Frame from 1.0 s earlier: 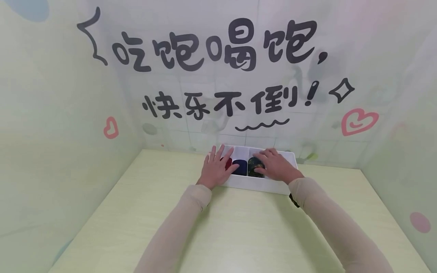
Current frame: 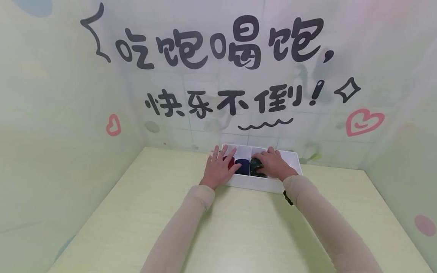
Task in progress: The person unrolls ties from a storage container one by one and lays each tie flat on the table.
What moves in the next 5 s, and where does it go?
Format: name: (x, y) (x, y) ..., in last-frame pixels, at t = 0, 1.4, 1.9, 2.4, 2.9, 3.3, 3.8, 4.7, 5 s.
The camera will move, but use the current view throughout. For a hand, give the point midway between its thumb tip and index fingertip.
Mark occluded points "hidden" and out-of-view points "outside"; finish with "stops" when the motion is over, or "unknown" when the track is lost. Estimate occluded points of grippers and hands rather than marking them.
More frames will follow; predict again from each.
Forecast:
navy tie with gold floral pattern: (257, 168) (258, 166) (258, 160) (259, 156) (260, 161) (257, 173) (251, 191) (247, 201) (248, 201)
right hand: (248, 165) (248, 162) (248, 157) (251, 151) (254, 154) (253, 166) (248, 185) (245, 195) (246, 196)

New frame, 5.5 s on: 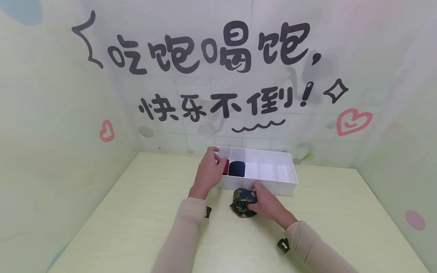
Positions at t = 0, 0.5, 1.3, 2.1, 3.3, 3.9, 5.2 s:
left hand: (217, 154) (221, 180) (223, 200) (223, 207) (226, 207) (226, 206) (229, 201)
right hand: (243, 198) (243, 199) (241, 200) (236, 196) (242, 193) (239, 195) (252, 193)

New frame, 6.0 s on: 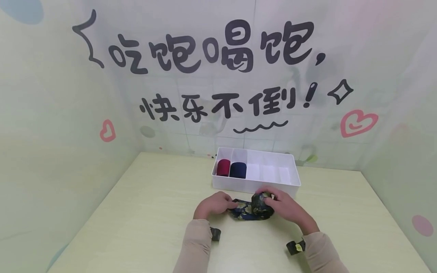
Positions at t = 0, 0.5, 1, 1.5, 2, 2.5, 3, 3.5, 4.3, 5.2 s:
navy tie with gold floral pattern: (253, 209) (254, 209) (258, 209) (259, 210) (259, 211) (262, 211) (263, 211) (265, 211) (271, 211) (267, 207)
right hand: (253, 196) (255, 197) (265, 196) (264, 197) (265, 199) (268, 196) (269, 200) (280, 200) (289, 203) (289, 203)

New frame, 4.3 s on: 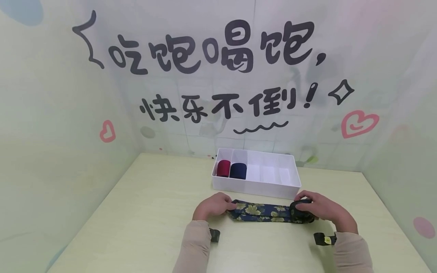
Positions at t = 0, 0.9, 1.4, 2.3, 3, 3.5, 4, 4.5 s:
navy tie with gold floral pattern: (271, 212) (267, 208) (252, 200) (213, 201) stops
left hand: (227, 209) (222, 203) (208, 192) (172, 186) (171, 189) (175, 187) (200, 191) (202, 197)
right hand: (289, 204) (290, 204) (279, 195) (235, 195) (234, 198) (234, 199) (229, 199) (228, 201)

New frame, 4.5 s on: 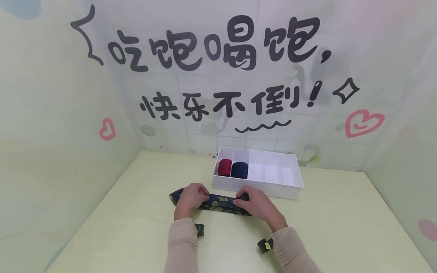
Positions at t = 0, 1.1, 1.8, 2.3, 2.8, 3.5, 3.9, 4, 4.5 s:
navy tie with gold floral pattern: (215, 203) (220, 203) (220, 203) (225, 204) (226, 204) (230, 204) (231, 204) (231, 205) (234, 205)
right hand: (230, 201) (241, 197) (243, 197) (254, 198) (254, 200) (262, 200) (262, 202) (264, 202) (275, 203)

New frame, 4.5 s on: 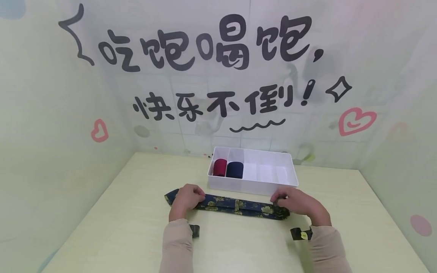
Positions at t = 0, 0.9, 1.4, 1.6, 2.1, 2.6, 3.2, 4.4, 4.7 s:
navy tie with gold floral pattern: (229, 205) (232, 206) (234, 206) (235, 206) (236, 207) (241, 208) (243, 207) (248, 208) (248, 208)
right hand: (269, 203) (275, 202) (278, 204) (280, 205) (281, 207) (294, 205) (297, 206) (313, 201) (311, 207)

